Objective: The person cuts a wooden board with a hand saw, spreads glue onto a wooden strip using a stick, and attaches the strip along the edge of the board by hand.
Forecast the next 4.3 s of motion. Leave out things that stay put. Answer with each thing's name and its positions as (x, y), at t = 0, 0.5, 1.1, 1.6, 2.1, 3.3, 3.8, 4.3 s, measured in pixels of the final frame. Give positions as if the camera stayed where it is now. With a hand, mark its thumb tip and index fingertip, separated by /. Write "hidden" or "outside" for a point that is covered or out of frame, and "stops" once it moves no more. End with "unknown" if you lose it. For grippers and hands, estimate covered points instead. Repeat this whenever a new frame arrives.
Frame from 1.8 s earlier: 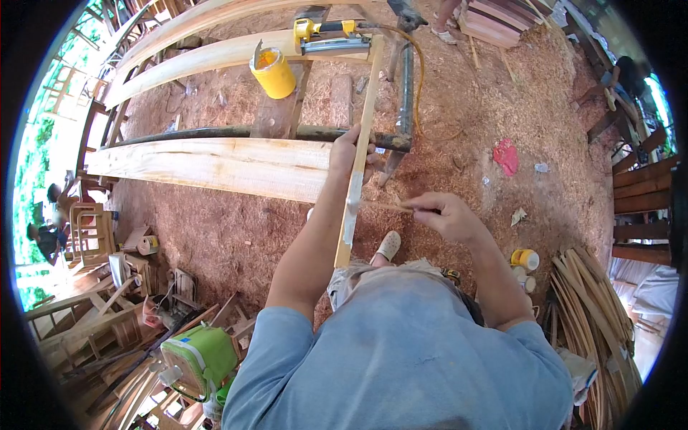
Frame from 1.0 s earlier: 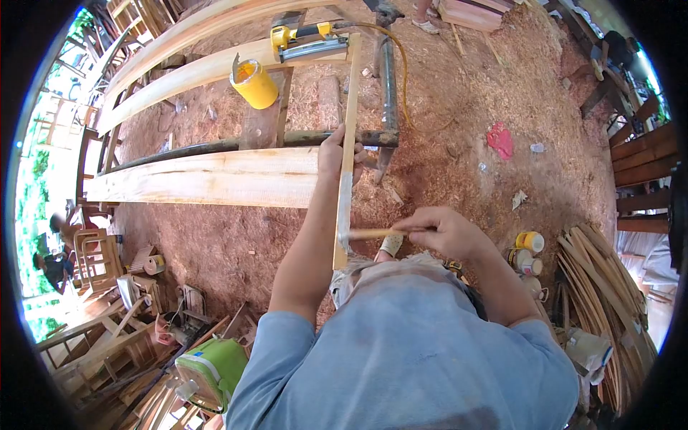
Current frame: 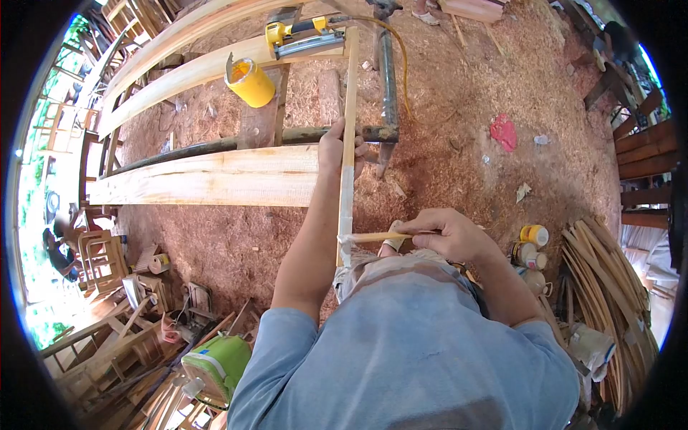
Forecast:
long thin wooden strip: (348, 148) (347, 147) (344, 143) (323, 118) (379, 87) (400, 79) (377, 110) (362, 136)
wooden glue spreader stick: (387, 235) (387, 261) (394, 231) (454, 179) (420, 114) (421, 48) (374, 82) (382, 100)
left hand: (340, 116)/(352, 118) (340, 116)/(351, 117) (338, 114)/(349, 119) (324, 110)/(326, 126) (354, 144)/(348, 146) (285, 209)/(294, 209) (339, 258)/(344, 257) (362, 264)/(359, 269)
right hand: (416, 245)/(402, 233) (415, 259)/(398, 247) (423, 237)/(409, 226) (442, 191)/(434, 179) (401, 120)/(397, 113) (414, 51)/(416, 54) (373, 87)/(371, 88) (363, 104)/(356, 102)

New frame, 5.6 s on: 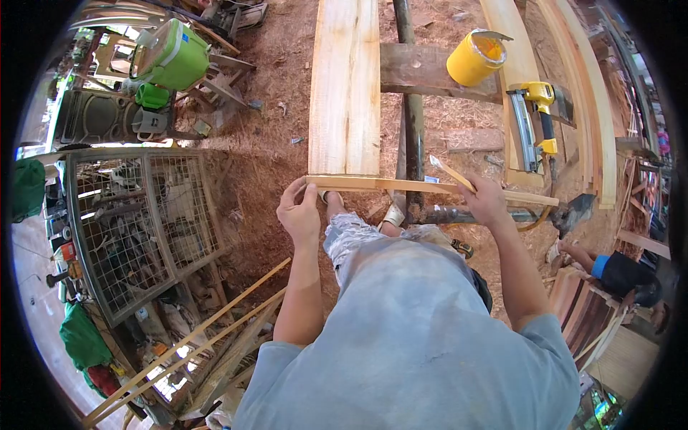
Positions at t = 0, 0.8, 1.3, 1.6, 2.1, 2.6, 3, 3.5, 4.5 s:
long thin wooden strip: (439, 188) (433, 192) (433, 185) (434, 187) (435, 191) (430, 185) (426, 182) (426, 181) (456, 185)
wooden glue spreader stick: (464, 182) (466, 204) (462, 176) (462, 180) (455, 190) (456, 177) (459, 172) (460, 169) (556, 123)
left hand: (310, 180)/(306, 177) (303, 194)/(296, 187) (310, 181)/(307, 179) (312, 184)/(306, 178) (294, 192)/(288, 183) (307, 187)/(301, 178) (312, 183)/(306, 175) (313, 180)/(308, 176) (318, 183)/(305, 173)
right hand: (460, 184)/(463, 180) (464, 194)/(464, 187) (461, 180)/(463, 176) (458, 183)/(461, 179) (446, 189)/(448, 182) (453, 179)/(455, 175) (457, 175)/(460, 176) (458, 173)/(462, 174) (543, 108)/(544, 106)

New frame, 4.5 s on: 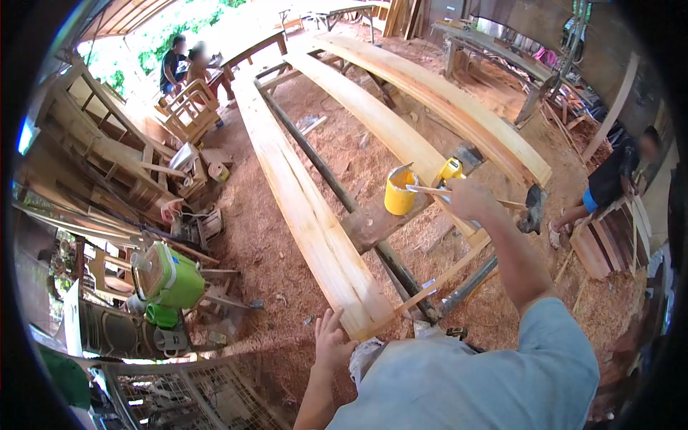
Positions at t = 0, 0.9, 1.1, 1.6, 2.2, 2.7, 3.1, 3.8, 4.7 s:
long thin wooden strip: (441, 281) (427, 278) (441, 281) (445, 288) (432, 287) (435, 287) stops
wooden glue spreader stick: (464, 197) (451, 180) stops
left hand: (354, 340)/(342, 339) (353, 327)/(356, 311) (368, 334)/(377, 319) (374, 343)/(393, 332) (356, 335)/(368, 328) (358, 335)/(366, 333) (360, 338)/(368, 338) stops
right hand: (452, 194)/(453, 190) (468, 316)/(466, 320) (486, 332)/(483, 335) (408, 355)/(405, 358) (359, 333)/(365, 331) (359, 334)/(366, 334) (363, 333)/(366, 329) stops

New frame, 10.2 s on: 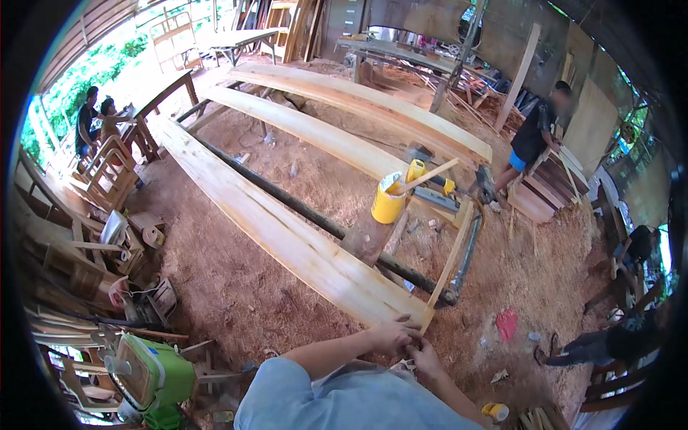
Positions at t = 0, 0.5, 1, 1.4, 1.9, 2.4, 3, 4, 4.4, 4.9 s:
right hand: (407, 341)/(408, 336) (405, 342)/(407, 337) (405, 343)/(407, 337) (404, 339)/(405, 332) (404, 343)/(409, 335) (402, 342)/(412, 333) (407, 344)/(405, 337) (402, 343)/(407, 333) (405, 342)/(413, 331) (409, 341)/(419, 328)

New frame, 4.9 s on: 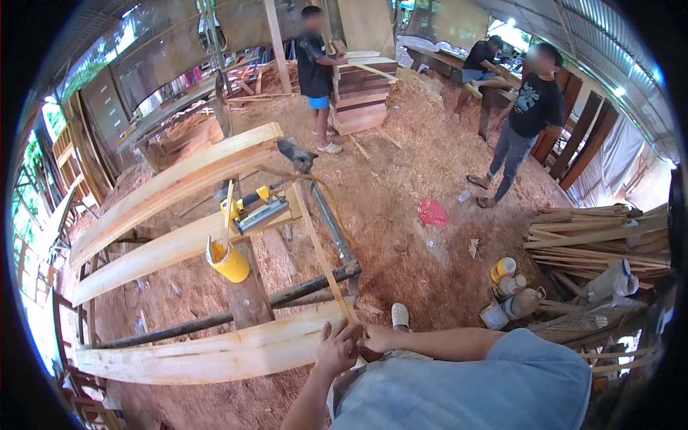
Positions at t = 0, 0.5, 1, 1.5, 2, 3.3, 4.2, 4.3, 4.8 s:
left hand: (357, 343)/(353, 339) (357, 347)/(357, 335) (358, 346)/(356, 337) (358, 346)/(357, 338) (360, 346)/(355, 341) (362, 345)/(358, 335) (362, 346)/(359, 333) (363, 339)/(356, 326) (347, 319)/(332, 324)
right hand: (353, 342)/(351, 322) (353, 342)/(350, 328) (355, 344)/(348, 332) (355, 341)/(349, 330) (357, 342)/(353, 331) (357, 338)/(352, 325) (345, 317)/(343, 307) (345, 318)/(344, 310) (341, 319)/(337, 310)

